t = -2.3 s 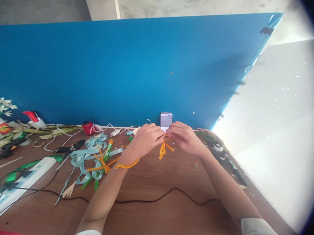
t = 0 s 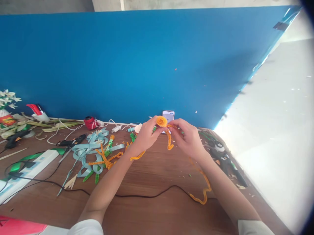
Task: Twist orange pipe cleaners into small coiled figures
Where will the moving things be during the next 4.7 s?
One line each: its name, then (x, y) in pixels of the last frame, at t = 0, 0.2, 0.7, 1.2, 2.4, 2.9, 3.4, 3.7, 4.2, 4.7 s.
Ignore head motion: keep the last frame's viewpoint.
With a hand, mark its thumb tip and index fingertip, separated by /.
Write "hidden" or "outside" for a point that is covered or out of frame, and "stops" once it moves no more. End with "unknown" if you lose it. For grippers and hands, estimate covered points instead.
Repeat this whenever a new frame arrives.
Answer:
orange pipe cleaner coiled figure: (163, 124) (162, 122) (169, 129) (164, 122) (157, 122) (156, 124) (161, 125) (160, 124) (158, 121) (156, 121)
long crinkled orange pipe cleaner: (207, 186) (204, 187) (209, 181) (208, 183) hidden hidden (192, 159) (188, 170) (193, 163) (186, 160)
left hand: (166, 127)/(166, 126) (169, 128)/(170, 123) (167, 129)/(167, 131) (169, 128)/(170, 124) (167, 126)/(164, 131) (168, 127)/(166, 131) (171, 129)/(168, 136) (171, 130)/(168, 135) (168, 126)/(167, 131) (168, 127)/(167, 130)
right hand: (171, 128)/(168, 127) (172, 131)/(167, 128) (170, 129)/(169, 133) (168, 131)/(166, 131) (174, 130)/(173, 120) (173, 130)/(174, 131) (173, 127)/(174, 130) (175, 124)/(177, 128) (170, 132)/(173, 125) (172, 129)/(170, 134)

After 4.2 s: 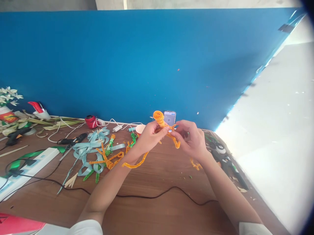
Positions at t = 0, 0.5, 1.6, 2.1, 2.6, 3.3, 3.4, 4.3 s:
orange pipe cleaner coiled figure: (161, 121) (159, 121) (170, 131) (155, 117) (171, 137) (165, 128) (165, 129) (162, 125)
long crinkled orange pipe cleaner: (196, 164) (188, 161) (187, 160) (188, 172) (184, 151) (189, 158) (188, 159) (196, 160)
left hand: (171, 127)/(169, 131) (171, 127)/(169, 130) (172, 140)/(164, 144) (167, 124)/(164, 128) (171, 143)/(165, 149) (171, 138)/(163, 144) (171, 139)/(162, 145) (166, 131)/(163, 136)
right hand: (172, 132)/(175, 126) (175, 130)/(173, 135) (175, 130)/(175, 136) (173, 134)/(175, 141) (180, 132)/(178, 135) (197, 116)/(194, 123) (208, 110)/(205, 119) (183, 127)/(179, 128)

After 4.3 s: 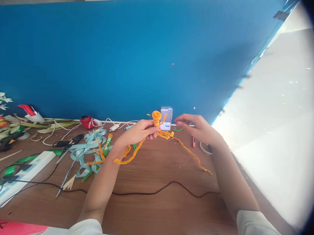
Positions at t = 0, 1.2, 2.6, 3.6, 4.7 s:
orange pipe cleaner coiled figure: (157, 122) (163, 121) (161, 130) (161, 123) (165, 134)
left hand: (162, 128)/(159, 134) (163, 128)/(162, 134) (163, 131)/(160, 129) (162, 124)/(163, 124) (168, 136)/(166, 136)
right hand: (178, 123)/(175, 125) (175, 121)/(174, 125) (176, 125)/(176, 132) (166, 132)/(169, 135) (172, 125)/(173, 130)

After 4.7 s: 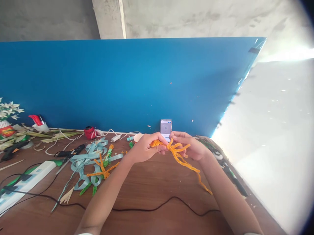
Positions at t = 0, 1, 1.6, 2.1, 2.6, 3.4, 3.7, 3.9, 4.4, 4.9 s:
orange pipe cleaner coiled figure: (164, 145) (166, 134) (163, 134) (164, 133) (165, 134) (163, 134) (163, 135) (163, 134) (163, 136) (166, 136)
left hand: (167, 147)/(166, 147) (162, 139)/(165, 137) (163, 136)/(163, 133) (164, 135)/(161, 138) (164, 135)/(160, 144) (166, 137)/(166, 142) (166, 137)/(167, 139) stops
right hand: (171, 137)/(172, 142) (174, 135)/(172, 135) (168, 137)/(167, 139) (174, 134)/(173, 138) (176, 130)/(176, 134) (171, 135)/(171, 133) (170, 137)/(168, 136) (170, 137)/(170, 139) (167, 137)/(167, 140) (171, 134)/(172, 138)

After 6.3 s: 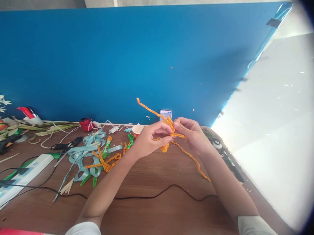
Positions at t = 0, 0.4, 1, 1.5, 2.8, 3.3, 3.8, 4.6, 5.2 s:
orange pipe cleaner coiled figure: (168, 133) (168, 133) (170, 131) (168, 127) (164, 130) (167, 124) (166, 127) (159, 128) (158, 126)
left hand: (173, 139)/(172, 133) (172, 134)/(173, 127) (172, 133)/(175, 129) (172, 129)/(170, 129) (163, 130)/(167, 127) (166, 128)/(174, 119) (164, 130)/(171, 119) (164, 121)/(165, 122) (159, 117)/(161, 121)
right hand: (175, 123)/(176, 131) (174, 121)/(175, 128) (175, 126)/(177, 130) (172, 130)/(171, 130) (169, 132)/(170, 135) (173, 126)/(172, 125) (170, 128)/(167, 125) (173, 126)/(172, 124) (177, 121)/(176, 122)

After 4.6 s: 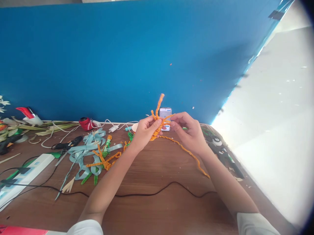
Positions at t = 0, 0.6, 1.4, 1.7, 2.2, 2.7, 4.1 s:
orange pipe cleaner coiled figure: (158, 126) (157, 124) (157, 122) (156, 121) (156, 119) (160, 120) (160, 123)
right hand: (172, 124)/(171, 121) (176, 119)/(175, 120) (171, 127)/(168, 130) (172, 127)/(164, 130) (167, 123)/(162, 120) (167, 125)/(168, 126) (165, 125)/(162, 120)

